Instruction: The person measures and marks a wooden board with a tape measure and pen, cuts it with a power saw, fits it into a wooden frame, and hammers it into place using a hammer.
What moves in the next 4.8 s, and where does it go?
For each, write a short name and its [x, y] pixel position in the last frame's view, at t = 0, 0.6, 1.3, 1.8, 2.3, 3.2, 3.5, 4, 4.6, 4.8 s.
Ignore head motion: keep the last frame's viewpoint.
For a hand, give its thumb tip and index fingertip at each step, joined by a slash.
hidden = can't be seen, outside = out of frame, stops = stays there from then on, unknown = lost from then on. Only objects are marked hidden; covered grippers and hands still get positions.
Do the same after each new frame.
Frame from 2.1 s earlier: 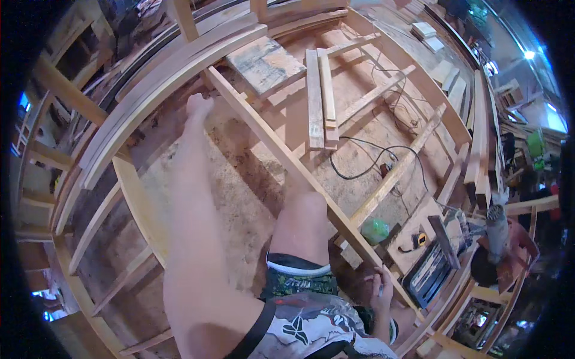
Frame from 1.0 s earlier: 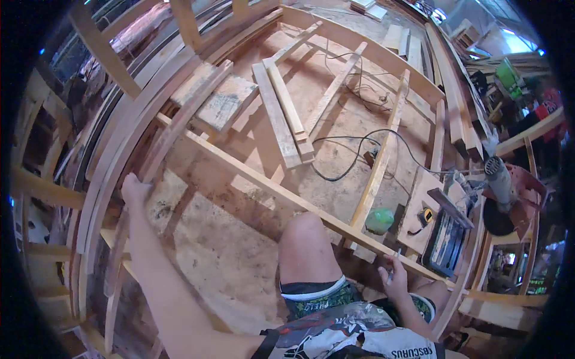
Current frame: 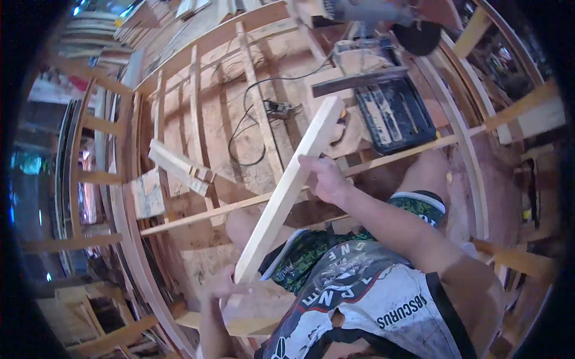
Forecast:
long wooden board: [280, 202] [279, 136] [211, 145] [127, 234] [128, 199] [263, 114] [275, 108] [276, 110] [272, 110] [271, 109]
white and blue pen: hidden hidden hidden hidden hidden [344, 95] [351, 90] [356, 91] [351, 87] outside
left hand: [250, 288]/[247, 273] [241, 158]/[239, 152] [183, 162]/[174, 156] [100, 166]/[98, 160] [103, 230]/[111, 216] [198, 130]/[213, 126] [212, 121]/[228, 116] [219, 120]/[233, 116] [267, 105]/[259, 115] [311, 94]/[293, 90]
right hand: [303, 153]/[299, 152] [356, 94]/[353, 95] [308, 104]/[307, 100] [129, 279]/[101, 270] [247, 177]/[240, 149] [322, 112]/[332, 86] [329, 110]/[339, 85] [333, 109]/[343, 84] [344, 72]/[348, 58] outside

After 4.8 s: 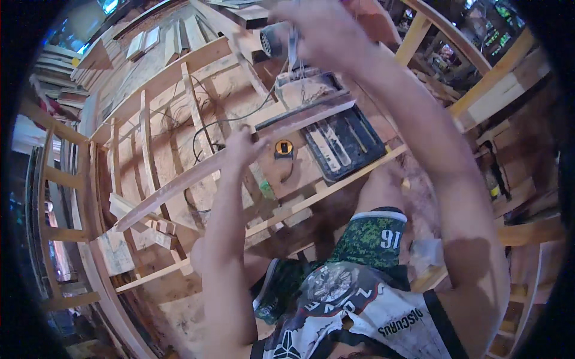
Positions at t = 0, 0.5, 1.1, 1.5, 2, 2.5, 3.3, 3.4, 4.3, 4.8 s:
red and grey miter saw: [301, 38] [325, 36] [335, 55] [353, 63] [356, 65] [356, 72] [351, 65] [352, 66] [350, 82] [347, 81]
left hand: [264, 135]/[247, 133] [277, 134]/[259, 135] stops
right hand: [280, 29]/[284, 18] outside [355, 32]/[357, 37] [337, 21]/[331, 29] [350, 22]/[339, 27] [362, 36]/[335, 48] [349, 34]/[332, 33] [351, 35]/[333, 34] [358, 56]/[344, 50] [364, 84]/[366, 85]

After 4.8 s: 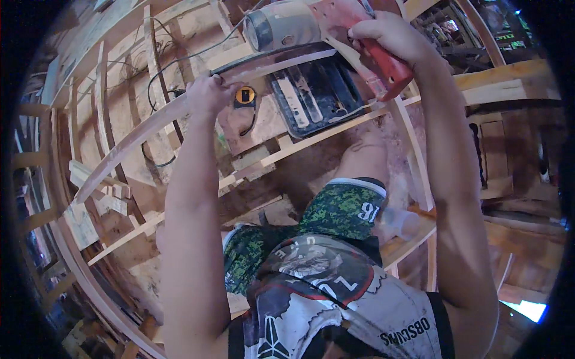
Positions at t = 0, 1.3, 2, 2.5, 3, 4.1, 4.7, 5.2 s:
long wooden board: [187, 102] [102, 217] [181, 217] [204, 135] [205, 133] [193, 136] stops
white and blue pen: hidden hidden [279, 233] [293, 148] [288, 132] [238, 209] [284, 183] [320, 162]
yellow and black tape measure: [244, 95] [244, 95] [244, 95] [244, 95] [244, 95] [245, 226] [265, 223] [332, 187]
red and grey miter saw: [328, 27] outside outside stops
right hand: [350, 33]/[351, 35] outside [254, 241]/[246, 235] [286, 149]/[282, 134] [285, 128]/[283, 114] [249, 242]/[227, 219] [268, 238]/[254, 217] [318, 182]/[320, 180]

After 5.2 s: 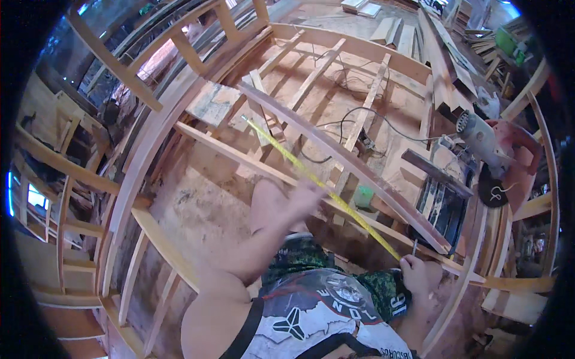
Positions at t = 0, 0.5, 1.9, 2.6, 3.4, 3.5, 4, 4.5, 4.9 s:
white and blue pen: [414, 249] hidden hidden hidden hidden hidden hidden [443, 247] [447, 244]
yellow and black tape measure: [409, 267] [420, 264] [435, 245] [448, 254] [441, 251] [439, 248] [444, 249] stops
left hand: [320, 180]/[313, 187] [293, 110]/[292, 111] [292, 112]/[291, 111] [338, 123]/[331, 124] [421, 220]/[404, 205] stops
right hand: [402, 259]/[402, 260] [420, 260]/[419, 264] [432, 238]/[432, 239] [444, 248]/[444, 252] [434, 236]/[437, 237] [432, 234]/[435, 234] [471, 267]/[474, 263] [444, 238]/[441, 235] [440, 221]/[437, 218]

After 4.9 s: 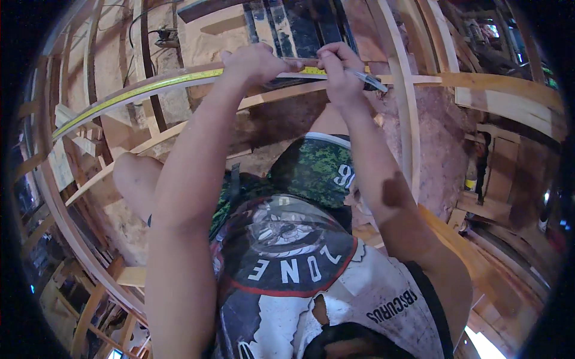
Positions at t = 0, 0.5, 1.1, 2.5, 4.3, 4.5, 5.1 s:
long wooden board: [196, 74] [196, 74] [196, 74] [196, 74] [196, 74] [196, 74] [208, 58]
white and blue pen: [361, 76] [362, 62] [361, 58] [359, 69] [265, 104] [265, 76] [281, 18]
yellow and black tape measure: [368, 79] [380, 71] [379, 74] [378, 73] [236, 103] [227, 79] [274, 20]
left hand: [299, 66]/[266, 60] [305, 66]/[267, 60] [302, 68]/[268, 62] [305, 66]/[271, 57] [87, 113]/[91, 107] [161, 65]/[189, 65] [173, 58]/[165, 57]
right hand: [325, 51]/[319, 49] [328, 58]/[324, 60] [327, 57]/[324, 61] [327, 58]/[325, 59] [215, 111]/[223, 91] [205, 80]/[214, 63] [265, 9]/[270, 4]

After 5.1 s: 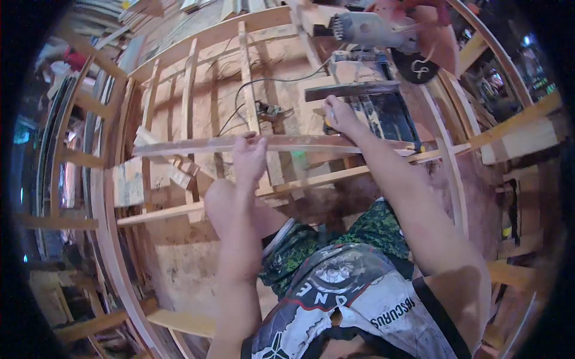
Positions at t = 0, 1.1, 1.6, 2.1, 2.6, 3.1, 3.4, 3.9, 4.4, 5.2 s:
long wooden board: [274, 143] [272, 109] [271, 108] [279, 104] stops
red and grey miter saw: [395, 34] hidden [394, 34] [389, 47] [416, 66] [427, 58] [420, 56] [417, 56] [414, 58] [412, 57]
left hand: [257, 137]/[249, 134] [271, 118]/[247, 113] [268, 115]/[246, 112] [307, 105]/[291, 102] stops

